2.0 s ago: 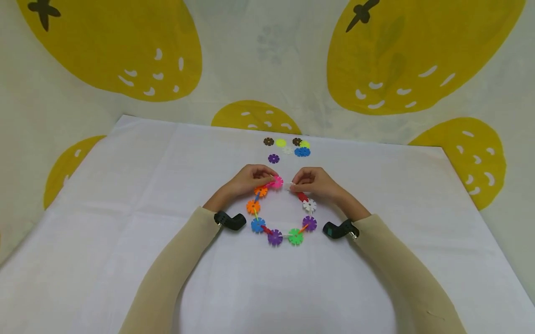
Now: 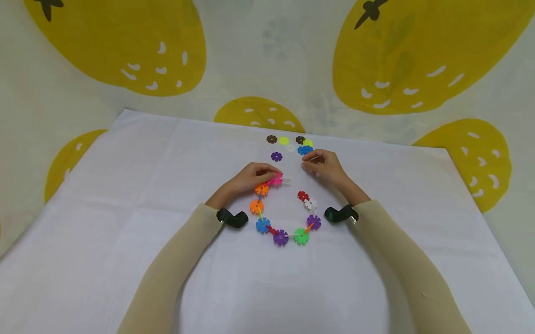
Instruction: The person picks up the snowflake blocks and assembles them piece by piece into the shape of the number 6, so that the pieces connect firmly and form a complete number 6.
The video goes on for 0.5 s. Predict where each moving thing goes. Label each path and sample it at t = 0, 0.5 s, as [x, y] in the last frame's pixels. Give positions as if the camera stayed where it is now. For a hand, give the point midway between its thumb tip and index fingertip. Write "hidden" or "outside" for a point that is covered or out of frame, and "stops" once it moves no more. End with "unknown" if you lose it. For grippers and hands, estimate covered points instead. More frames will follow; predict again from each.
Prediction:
right hand: [309, 162] [313, 148]

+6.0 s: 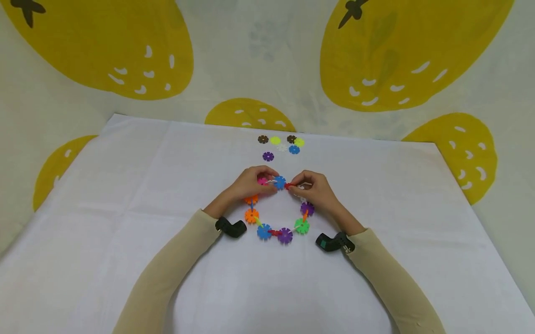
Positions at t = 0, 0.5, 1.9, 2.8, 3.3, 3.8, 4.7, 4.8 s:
white snowflake block: [271, 181] [272, 182] [281, 185] [287, 192] [290, 194] stops
blue snowflake block: [280, 183] [281, 184] [290, 187] [294, 198] [298, 200] stops
blue snowflake block: [294, 149] [294, 149] [294, 149] [294, 149] [294, 150] [295, 156] [279, 177] [277, 179]
left hand: [282, 183] [283, 184] [271, 191] [266, 191] [271, 189] stops
right hand: [296, 187] [297, 187] [303, 189] [301, 153] [299, 150] [301, 154] [287, 175] [285, 177]

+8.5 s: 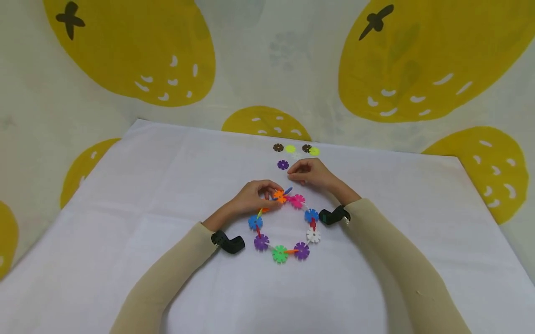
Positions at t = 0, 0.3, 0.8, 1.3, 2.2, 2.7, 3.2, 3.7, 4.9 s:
purple snowflake block: [283, 164] [283, 164] [283, 164] [287, 169] [297, 184] [295, 187] stops
right hand: [295, 176] [293, 173] [289, 163] [295, 169] [303, 181] [301, 184] [300, 185] [299, 187] [300, 164]

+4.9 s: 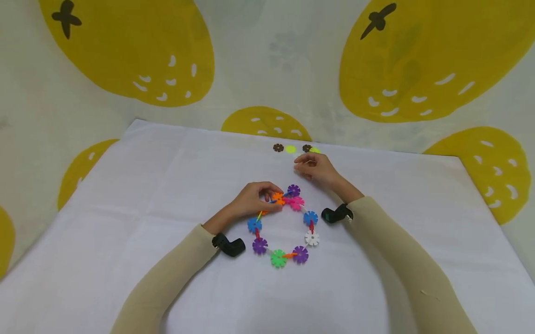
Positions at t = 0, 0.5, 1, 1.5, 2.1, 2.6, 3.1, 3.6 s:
purple snowflake block: [293, 190] [293, 190] [292, 190] [292, 189] [291, 187] [290, 185] [285, 186] [281, 189]
white snowflake block: [296, 156] [296, 156] [297, 158] [297, 164] [301, 179] [301, 183] [295, 184] [291, 185]
left hand: [287, 202] [287, 202] [287, 202] [287, 201] [286, 198] [286, 196] [283, 187] [283, 187]
right hand: [301, 165] [303, 156] [303, 157] [306, 162] [307, 176] [310, 186] [305, 185] [299, 187]

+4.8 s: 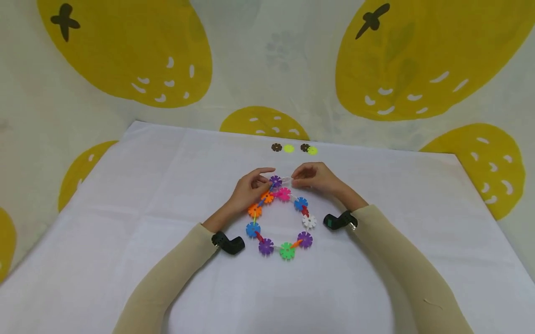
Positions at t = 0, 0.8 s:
right hand: [299, 180] [316, 159]

